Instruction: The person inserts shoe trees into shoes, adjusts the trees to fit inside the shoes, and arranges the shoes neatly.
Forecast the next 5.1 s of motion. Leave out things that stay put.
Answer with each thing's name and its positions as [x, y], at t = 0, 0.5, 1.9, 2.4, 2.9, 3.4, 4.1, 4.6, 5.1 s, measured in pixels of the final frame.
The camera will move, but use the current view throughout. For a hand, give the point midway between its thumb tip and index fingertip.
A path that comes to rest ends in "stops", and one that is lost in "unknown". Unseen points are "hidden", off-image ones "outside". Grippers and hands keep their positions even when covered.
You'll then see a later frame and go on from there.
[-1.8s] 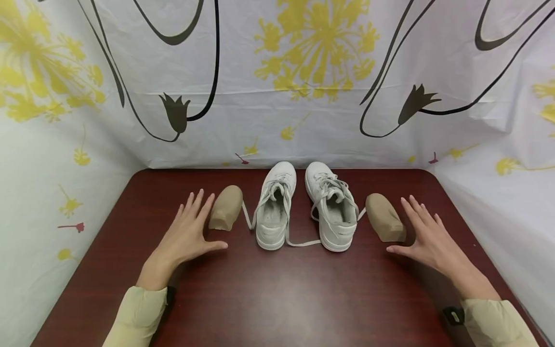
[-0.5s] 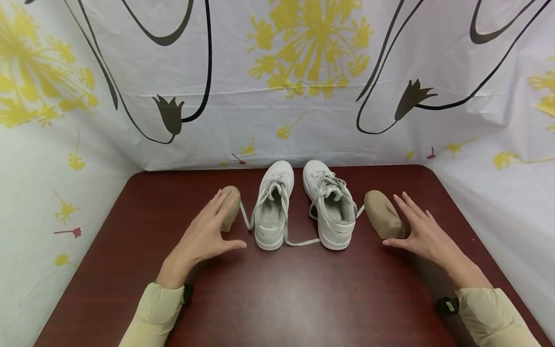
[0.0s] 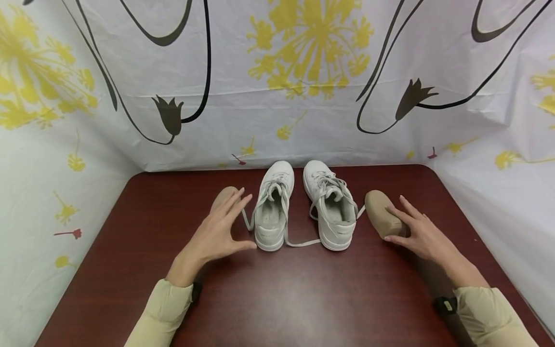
tan shoe tree: [382, 214] [382, 214] [384, 214] [380, 213] [380, 213] [377, 215] [368, 217] [364, 217] [358, 217]
left hand: [258, 221] [267, 220] [301, 209] [306, 208] [311, 207] [320, 204] [330, 210] [338, 211] [339, 209]
right hand: [392, 223] [391, 224] [392, 223] [389, 222] [389, 220] [389, 220] [379, 221] [374, 219] [368, 216]

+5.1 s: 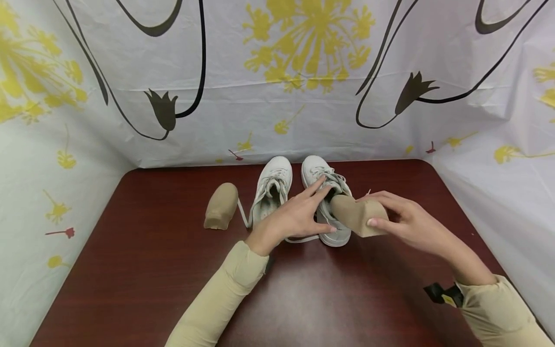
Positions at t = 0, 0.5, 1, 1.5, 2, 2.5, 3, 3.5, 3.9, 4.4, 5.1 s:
tan shoe tree: [358, 214] [354, 212] [353, 209] [352, 206] [352, 204] [352, 203] [350, 201] [349, 202] stops
right hand: [368, 213] [364, 209] [364, 203] [366, 199] [363, 201] [362, 200] [359, 199] [360, 199] [355, 198] stops

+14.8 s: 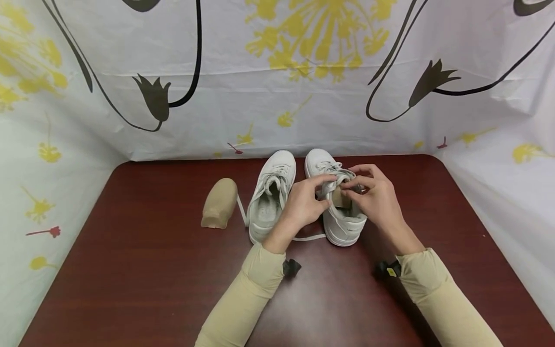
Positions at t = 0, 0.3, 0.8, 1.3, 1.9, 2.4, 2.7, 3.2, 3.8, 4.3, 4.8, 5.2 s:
tan shoe tree: [342, 198] [341, 197] [342, 197] [342, 196] [342, 196] [346, 195] [350, 195] [357, 194] [373, 191] [385, 189] [389, 187] [396, 191]
white sneaker: [336, 198] [336, 198] [336, 198] [337, 198] [337, 198] [340, 197] [344, 198] [351, 196] [366, 193] [378, 191] [381, 190] [387, 193]
left hand: [339, 189] [339, 189] [339, 189] [339, 189] [340, 189] [344, 189] [348, 189] [356, 188] [374, 187] [390, 188] [394, 187] [401, 191]
right hand: [349, 190] [348, 190] [349, 191] [360, 184] [357, 187] [362, 189] [367, 190] [377, 191] [393, 188] [405, 187] [409, 185] [417, 188]

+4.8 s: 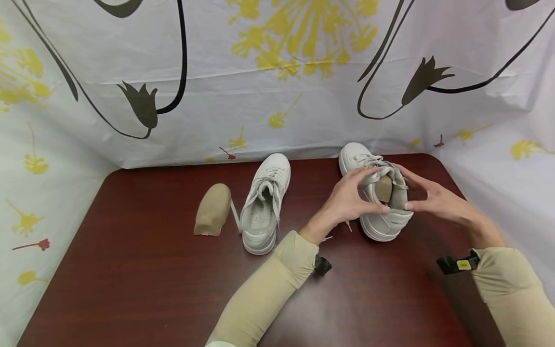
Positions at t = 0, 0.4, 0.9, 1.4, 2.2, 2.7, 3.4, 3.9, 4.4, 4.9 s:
tan shoe tree: [384, 189] [391, 192] [398, 194] [405, 196] [412, 197] [416, 197] [419, 196] stops
white sneaker: [376, 192] [382, 194] [390, 196] [396, 197] [403, 198] [407, 197] stops
left hand: [389, 188] [397, 192] [406, 194] [411, 196] [420, 199] [424, 198] [428, 198] [431, 200] [419, 202] unknown
right hand: [404, 185] [412, 188] [421, 192] [427, 193] [435, 194] [439, 194] [443, 194] [445, 194] [446, 190] [427, 178]

